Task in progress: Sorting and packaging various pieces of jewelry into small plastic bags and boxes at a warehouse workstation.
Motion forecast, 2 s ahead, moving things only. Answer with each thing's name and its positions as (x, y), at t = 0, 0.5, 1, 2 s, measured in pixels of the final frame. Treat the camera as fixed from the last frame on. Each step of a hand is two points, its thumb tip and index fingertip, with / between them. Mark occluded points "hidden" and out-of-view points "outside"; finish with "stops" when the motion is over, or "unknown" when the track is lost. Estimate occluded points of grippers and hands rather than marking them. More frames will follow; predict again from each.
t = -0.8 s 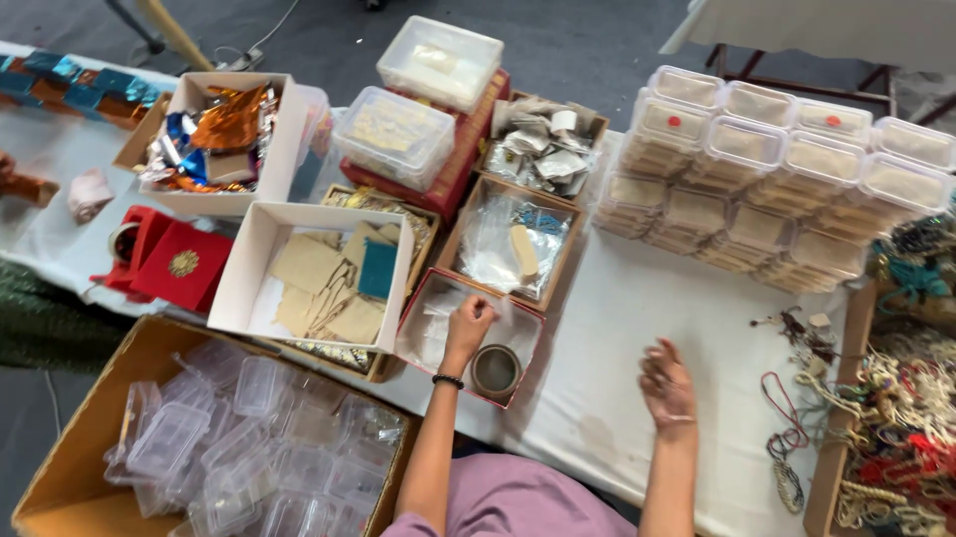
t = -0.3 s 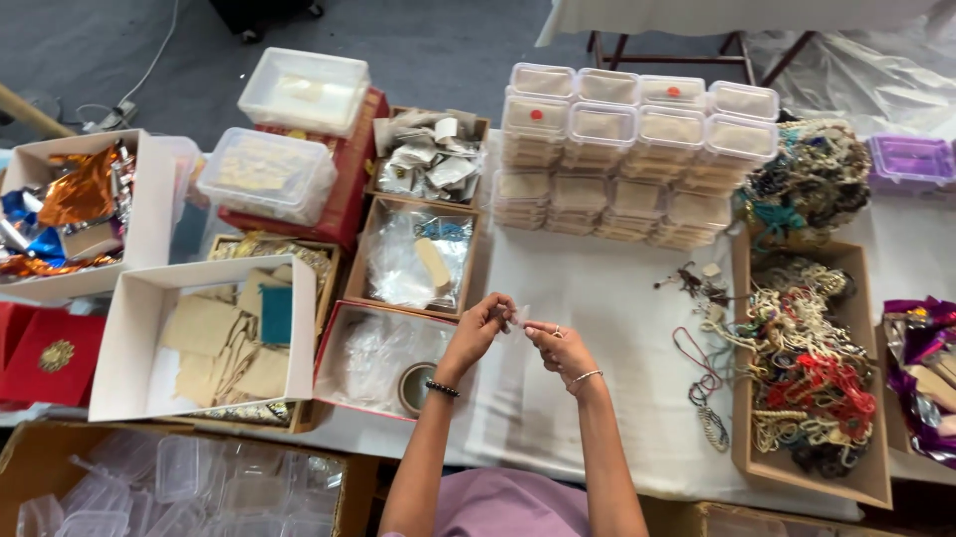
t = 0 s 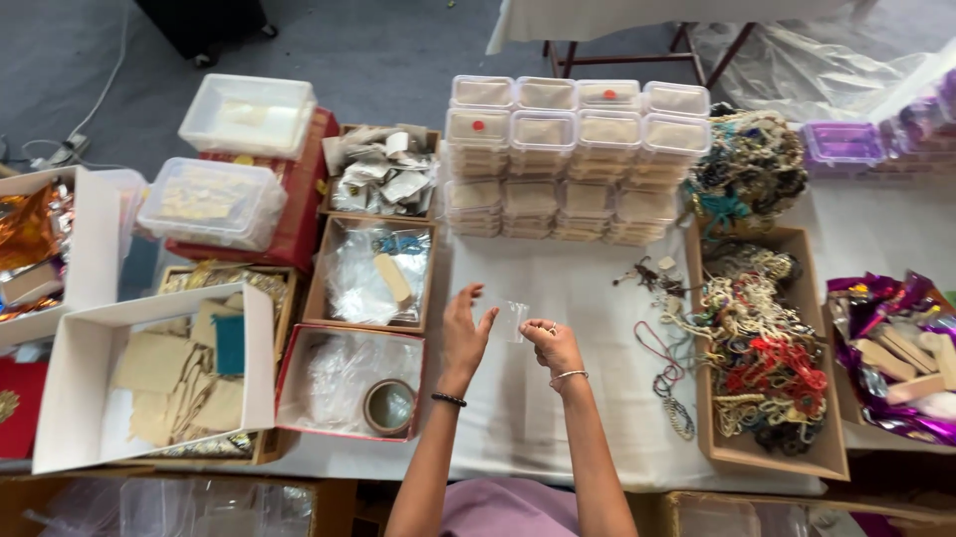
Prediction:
small clear plastic bag: (514, 321) (559, 314) (589, 317) (599, 330)
small pale beaded jewelry piece: (547, 330) (585, 325) (598, 322) (609, 324)
left hand: (495, 307)/(487, 294) (558, 313)/(553, 310) (590, 321)/(586, 318) (607, 358)/(614, 313)
right hand: (522, 326)/(522, 328) (562, 323)/(563, 322) (584, 318)/(591, 312) (591, 331)/(600, 327)

